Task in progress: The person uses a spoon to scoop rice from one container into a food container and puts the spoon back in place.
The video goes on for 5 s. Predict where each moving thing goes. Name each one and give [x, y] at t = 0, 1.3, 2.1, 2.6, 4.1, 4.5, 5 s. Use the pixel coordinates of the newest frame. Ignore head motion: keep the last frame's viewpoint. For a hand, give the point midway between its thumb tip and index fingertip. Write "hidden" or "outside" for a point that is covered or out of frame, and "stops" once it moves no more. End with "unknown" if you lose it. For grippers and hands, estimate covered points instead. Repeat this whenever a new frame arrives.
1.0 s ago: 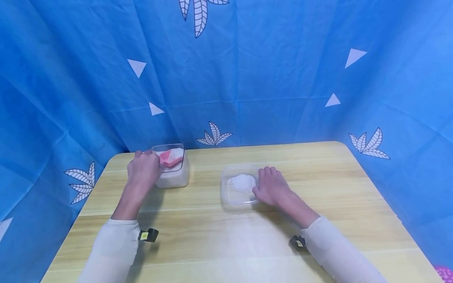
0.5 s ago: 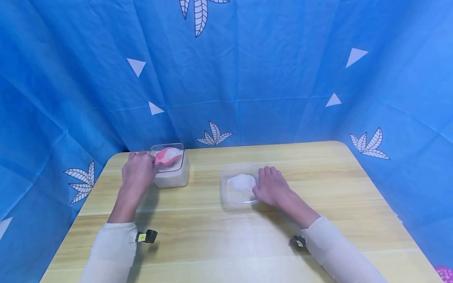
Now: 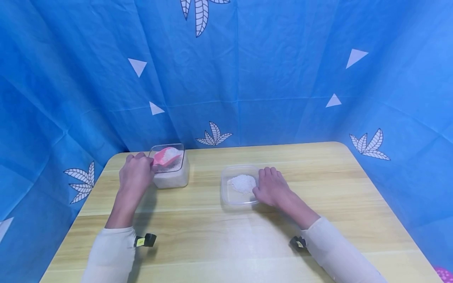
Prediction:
pink plastic scoop: [166, 156] [177, 151] [200, 160] [209, 172] [218, 176] [219, 177] [222, 173]
left hand: [149, 165] [161, 161] [183, 168] [193, 175] [202, 177] [205, 176] [205, 173]

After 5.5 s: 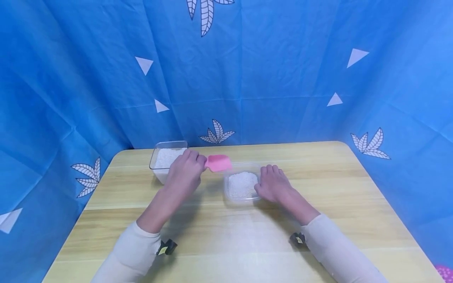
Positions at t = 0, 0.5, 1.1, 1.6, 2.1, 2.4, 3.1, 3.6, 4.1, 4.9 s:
pink plastic scoop: [218, 163] [208, 156] [192, 149] [181, 150] [170, 152] [165, 154] [158, 158] [156, 160] [162, 161] [170, 162]
left hand: [201, 164] [189, 160] [173, 155] [162, 157] [151, 157] [147, 156] [141, 158] [142, 159] [150, 162] [163, 167]

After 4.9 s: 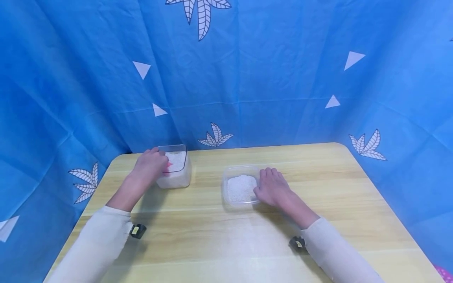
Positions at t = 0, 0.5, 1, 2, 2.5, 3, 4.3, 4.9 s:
left hand: [161, 170] [163, 169] [156, 167] [153, 167] [153, 167] [149, 167] [146, 169] [159, 171]

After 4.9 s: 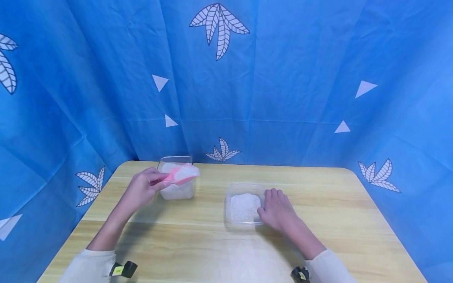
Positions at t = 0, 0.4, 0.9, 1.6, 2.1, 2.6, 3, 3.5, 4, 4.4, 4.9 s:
pink plastic scoop: [183, 175] [195, 180] [211, 182] [227, 188] [233, 192] [240, 196] [243, 197] [244, 199] stops
left hand: [166, 180] [179, 184] [195, 186] [212, 190] [217, 194] [225, 195] [229, 195] [230, 197] [231, 197] [230, 193] [233, 193]

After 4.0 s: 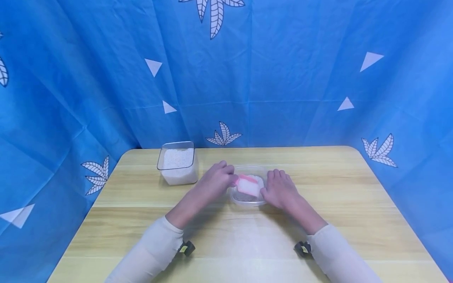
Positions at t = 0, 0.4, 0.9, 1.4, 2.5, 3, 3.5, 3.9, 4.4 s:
pink plastic scoop: [248, 186] [247, 185] [247, 185] [244, 180] [217, 168] [200, 161] [187, 157] [180, 155] [176, 158]
left hand: [233, 182] [231, 178] [234, 178] [227, 174] [200, 169] [182, 164] [169, 161] [163, 159] [160, 162]

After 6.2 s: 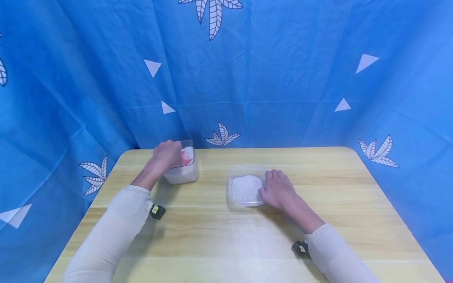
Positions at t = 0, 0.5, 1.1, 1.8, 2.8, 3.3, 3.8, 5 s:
left hand: [177, 158] [173, 159] [172, 160] [170, 161] [168, 158] [165, 157] [162, 157] [170, 157]

